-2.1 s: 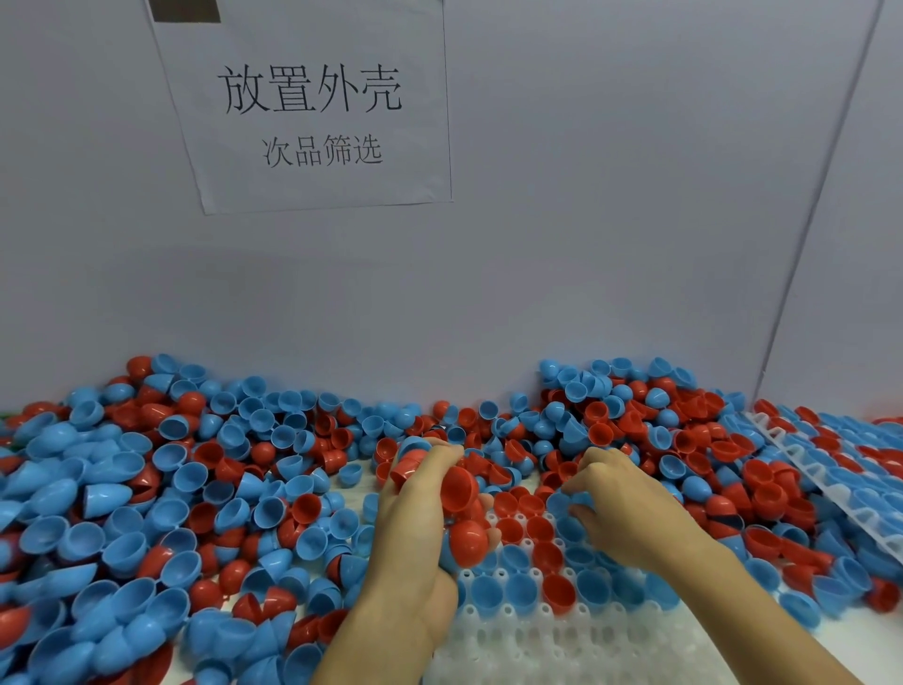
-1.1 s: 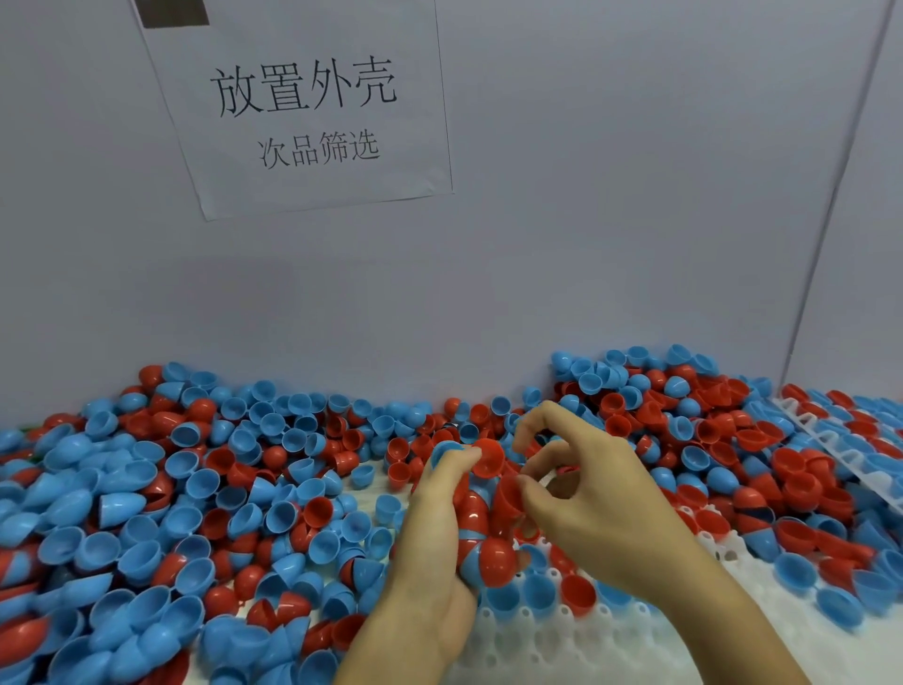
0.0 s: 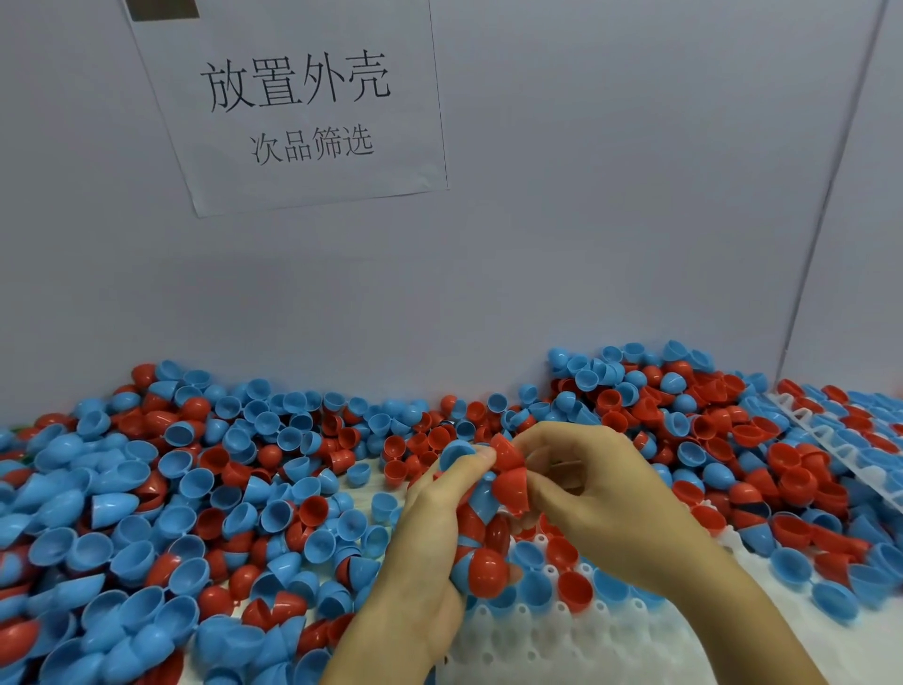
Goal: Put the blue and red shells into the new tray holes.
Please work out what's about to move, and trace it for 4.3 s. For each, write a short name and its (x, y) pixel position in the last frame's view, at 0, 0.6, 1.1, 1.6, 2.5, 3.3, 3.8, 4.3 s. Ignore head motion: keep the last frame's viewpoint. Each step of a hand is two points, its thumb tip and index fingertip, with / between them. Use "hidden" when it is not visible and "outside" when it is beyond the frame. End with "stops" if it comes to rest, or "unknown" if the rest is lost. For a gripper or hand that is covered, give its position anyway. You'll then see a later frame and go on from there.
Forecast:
handful of red and blue shells: (477, 525) (476, 518) (484, 522) (491, 529) (475, 514) (460, 506) (469, 514) (479, 524)
pair of red shells: (508, 475) (612, 457) (726, 546) (716, 570) hidden hidden (717, 574) (717, 574)
pair of red shells: hidden hidden hidden hidden hidden (515, 511) (477, 504) (521, 453)
left hand: (503, 450)/(508, 456) (496, 448)/(503, 447) (503, 446)/(512, 449) (510, 452)/(518, 447) (472, 434)/(485, 460) (427, 429)/(456, 434) unknown
right hand: (509, 470)/(494, 464) (603, 456)/(597, 447) (729, 532)/(701, 533) (709, 568)/(679, 553) (528, 515)/(522, 481) (475, 548)/(479, 494) (468, 479)/(459, 482) (524, 426)/(505, 423)

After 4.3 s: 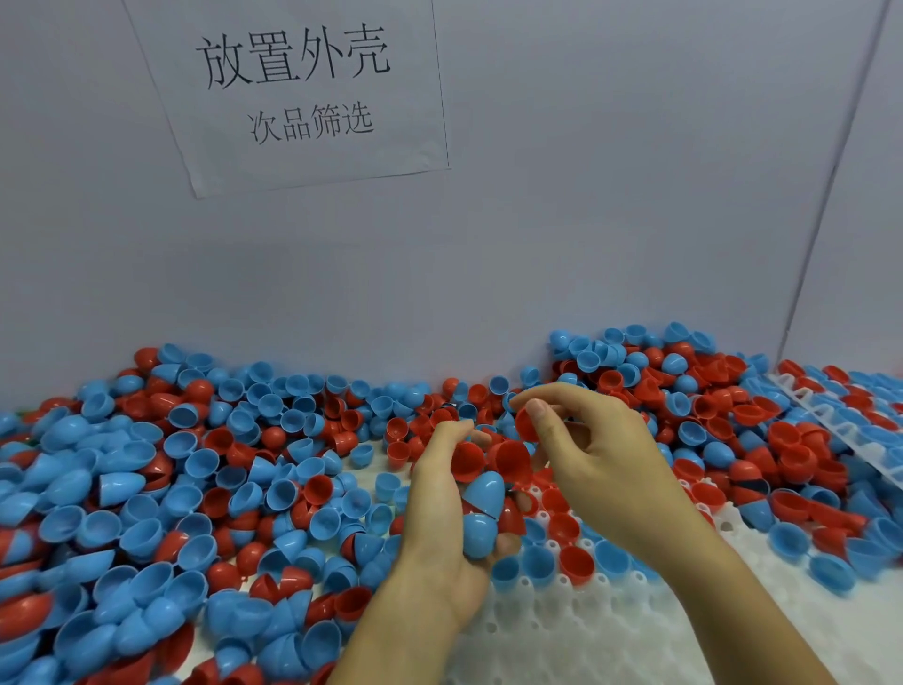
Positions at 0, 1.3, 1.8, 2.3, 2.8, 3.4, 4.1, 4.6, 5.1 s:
handful of red and blue shells: (483, 497) (482, 504) (505, 513) (503, 513) (497, 517) (446, 529) (430, 519) stops
pair of red shells: (525, 427) (572, 439) (780, 501) (750, 546) stops
pair of red shells: hidden hidden hidden hidden hidden (476, 482) (481, 445) (468, 470) (465, 468)
left hand: (492, 416)/(503, 444) (504, 442)/(509, 471) (525, 450)/(535, 472) (523, 453)/(529, 476) (505, 484)/(526, 479) (457, 460)/(464, 474) (445, 465)/(458, 474) (462, 457)/(482, 468) (453, 458)/(465, 471)
right hand: (527, 402)/(508, 400) (574, 442)/(557, 432) (772, 496)/(753, 491) (749, 538)/(714, 530) (615, 454)/(596, 434) (473, 462)/(465, 461) (515, 423)/(501, 430) (495, 452)/(468, 461) (475, 458)/(459, 430)

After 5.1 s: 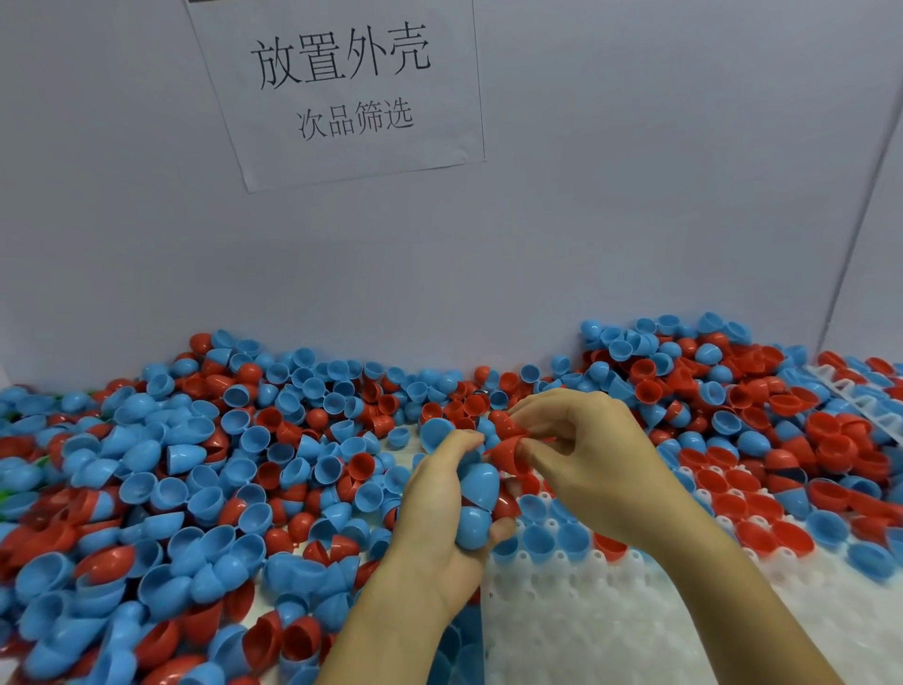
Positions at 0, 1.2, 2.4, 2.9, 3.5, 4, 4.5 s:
handful of red and blue shells: (478, 496) (420, 558) (442, 627) (456, 640) (449, 653) (467, 674) (438, 632)
pair of red shells: (508, 443) (504, 614) (501, 660) stops
pair of blue shells: hidden hidden (434, 522) (463, 548) (465, 573) (497, 554) (548, 524)
left hand: (495, 435)/(507, 447) (421, 481)/(439, 499) (444, 530)/(465, 537) (469, 549)/(478, 544) (454, 540)/(473, 574) (497, 563)/(516, 599) (443, 533)/(466, 559)
right hand: (516, 436)/(500, 410) (519, 580)/(503, 563) (483, 562)/(460, 541) (494, 564)/(483, 560) (492, 581)/(476, 574) (510, 557)/(493, 545) (551, 532)/(552, 521)

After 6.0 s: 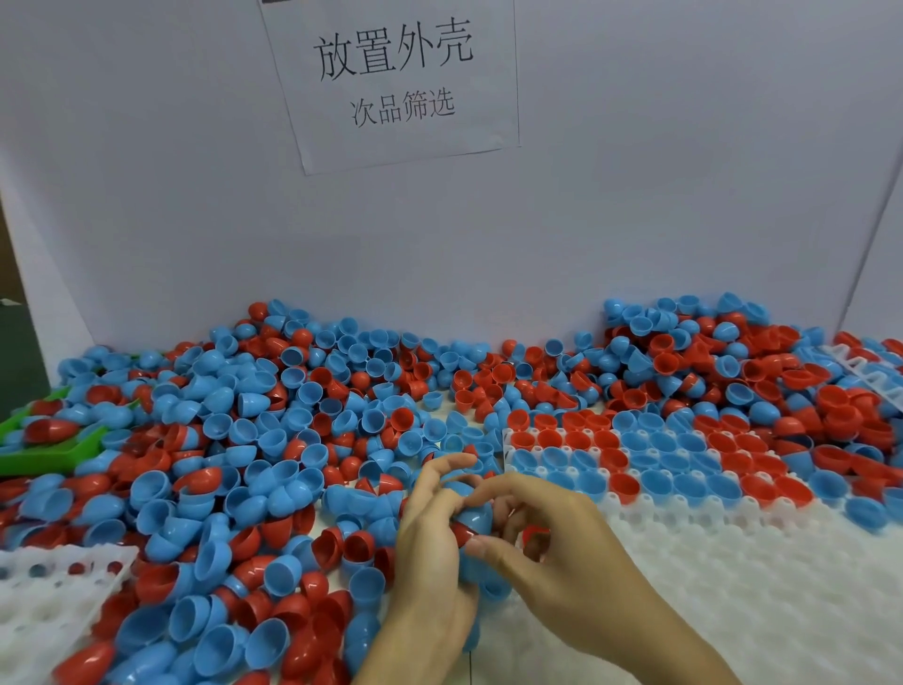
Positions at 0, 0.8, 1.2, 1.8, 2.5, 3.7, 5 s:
handful of red and blue shells: (473, 525) (482, 511) (485, 516) (484, 530) (501, 554) (472, 522) (493, 544)
pair of blue shells: hidden (514, 491) (532, 469) (507, 489) (519, 517) (607, 535) hidden
left hand: (470, 493)/(483, 464) (511, 478)/(498, 458) (525, 487)/(512, 468) (486, 455)/(518, 476) (523, 472)/(550, 494) (476, 499)/(500, 482) (505, 465)/(525, 485)
right hand: (463, 549)/(461, 514) (527, 498)/(497, 473) (545, 471)/(539, 449) (519, 458)/(502, 511) (521, 508)/(504, 496) (601, 525)/(593, 526) (495, 505)/(495, 490)

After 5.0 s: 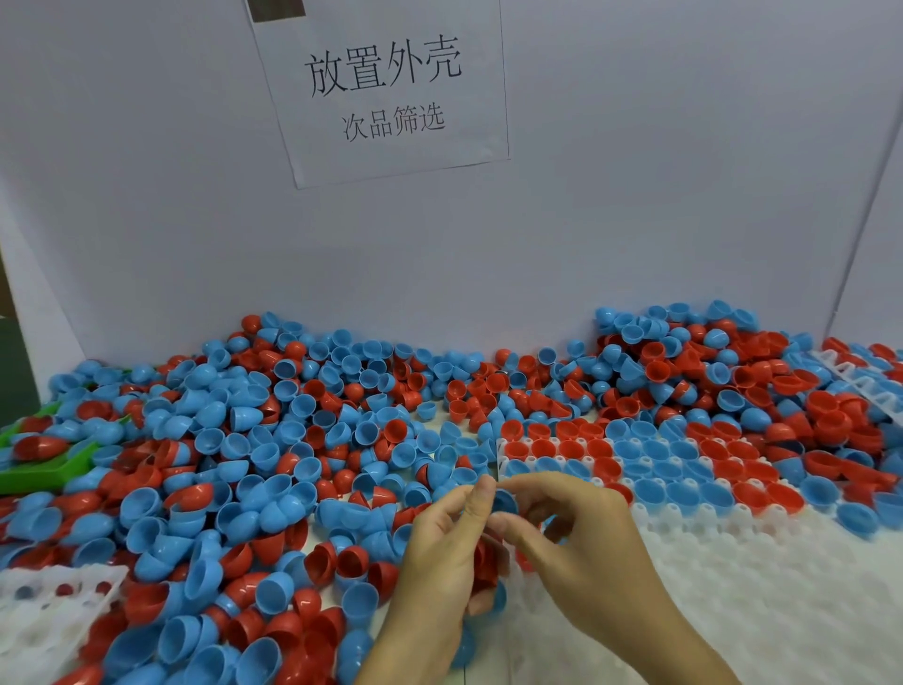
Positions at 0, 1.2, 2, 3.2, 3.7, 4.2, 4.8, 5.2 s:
handful of red and blue shells: (485, 558) (465, 508) (473, 507) hidden hidden hidden hidden hidden
handful of blue shells: hidden hidden hidden hidden (443, 471) (443, 471) (443, 449) (423, 418)
left hand: (496, 478)/(517, 498) (456, 487)/(457, 477) (471, 486)/(484, 474) (508, 498)/(513, 501) (474, 499)/(487, 491) (462, 532)/(457, 436) (450, 488)/(448, 436) (457, 448)/(443, 422)
right hand: (488, 518)/(487, 503) (570, 485)/(572, 478) (491, 497)/(475, 477) (547, 475)/(540, 465) (559, 484)/(547, 473) (564, 483)/(551, 475) (559, 485)/(545, 473) (553, 485)/(539, 474)

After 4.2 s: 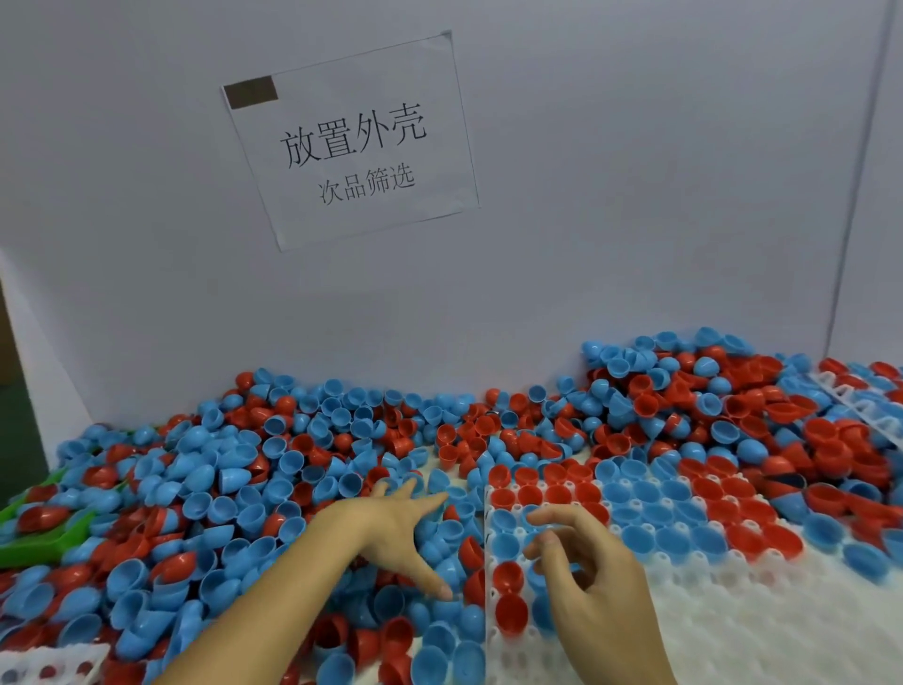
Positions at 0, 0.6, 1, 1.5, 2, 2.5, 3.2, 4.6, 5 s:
handful of blue shells: (435, 528) (429, 500) (401, 472) (447, 565) (435, 556) (410, 558) (458, 589) (415, 557) (417, 558)
left hand: (446, 591)/(444, 485) (436, 541)/(434, 485) (437, 501)/(423, 475) (498, 608)/(468, 544) (465, 574)/(442, 493) (448, 540)/(434, 524) (499, 599)/(496, 544) (435, 539)/(436, 524) (437, 542)/(440, 529)
right hand: (541, 537)/(523, 531) (535, 540)/(516, 531) (529, 541)/(510, 531) (477, 579)/(464, 567) (472, 578)/(460, 569) (467, 573)/(446, 558) (482, 577)/(454, 537) (534, 608)/(497, 571) (521, 487)/(494, 439)

